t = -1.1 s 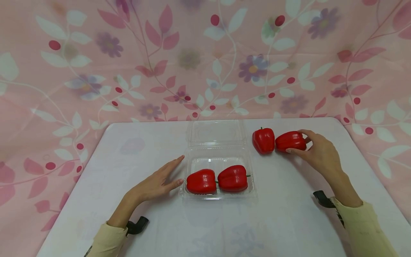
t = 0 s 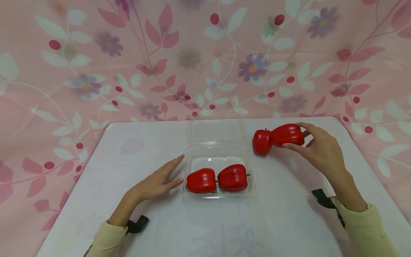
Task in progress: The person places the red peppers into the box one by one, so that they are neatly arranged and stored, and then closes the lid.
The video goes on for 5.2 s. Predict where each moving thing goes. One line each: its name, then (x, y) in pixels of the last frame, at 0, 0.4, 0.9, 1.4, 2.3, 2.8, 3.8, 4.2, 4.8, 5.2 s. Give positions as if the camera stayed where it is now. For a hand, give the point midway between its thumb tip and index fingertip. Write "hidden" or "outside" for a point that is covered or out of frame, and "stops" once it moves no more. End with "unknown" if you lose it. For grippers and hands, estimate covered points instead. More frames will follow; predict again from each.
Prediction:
red bell pepper: (287, 136) (281, 136) (265, 138) (254, 140) (234, 144) (224, 147) (209, 153) (204, 155) stops
right hand: (291, 136) (284, 137) (269, 139) (257, 141) (238, 144) (227, 147) (208, 154) (204, 157) (206, 162) (207, 163)

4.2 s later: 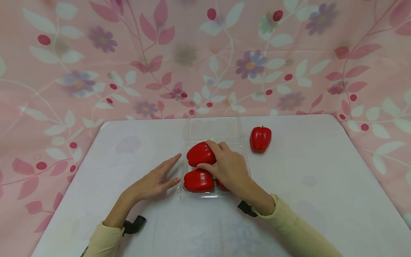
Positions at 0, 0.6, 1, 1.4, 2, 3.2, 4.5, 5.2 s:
right hand: (201, 156) (203, 161) (205, 162) (205, 162) (211, 156) (234, 150) (252, 140) (257, 138)

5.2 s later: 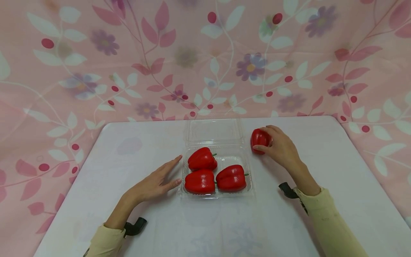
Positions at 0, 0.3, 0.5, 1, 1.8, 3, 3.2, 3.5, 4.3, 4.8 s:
right hand: (258, 139) (258, 139) (259, 140) (260, 141) (264, 144) (268, 145) (268, 145) (268, 144) (266, 141) (260, 140)

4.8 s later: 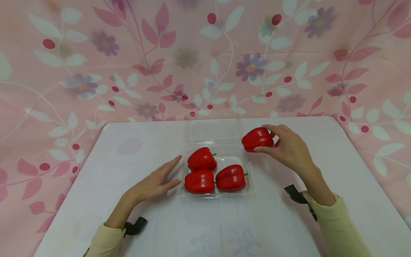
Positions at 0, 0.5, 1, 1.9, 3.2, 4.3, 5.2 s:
red bell pepper: (258, 140) (250, 142) (241, 143) (231, 149) (229, 154) stops
right hand: (259, 140) (251, 141) (242, 143) (232, 148) (231, 155) stops

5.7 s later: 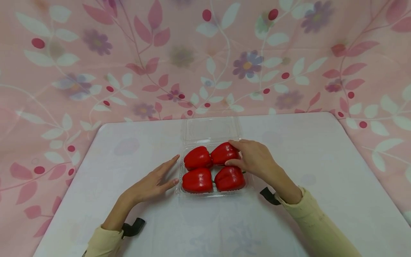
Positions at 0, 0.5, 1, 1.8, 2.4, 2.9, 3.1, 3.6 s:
right hand: (227, 154) (226, 153) (226, 153) (237, 143) (241, 131) stops

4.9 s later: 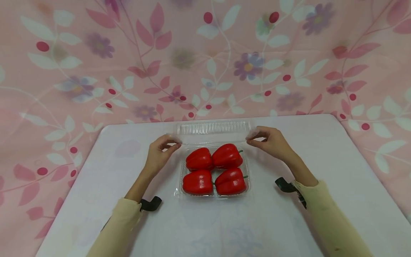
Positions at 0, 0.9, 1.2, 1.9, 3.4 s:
clear plastic box with hinged lid: (214, 160) (214, 169) (215, 169) (216, 171) (215, 173)
left hand: (177, 144) (175, 162) (173, 170) (175, 184) (178, 193)
right hand: (247, 141) (252, 162) (254, 165) (257, 177) (252, 184)

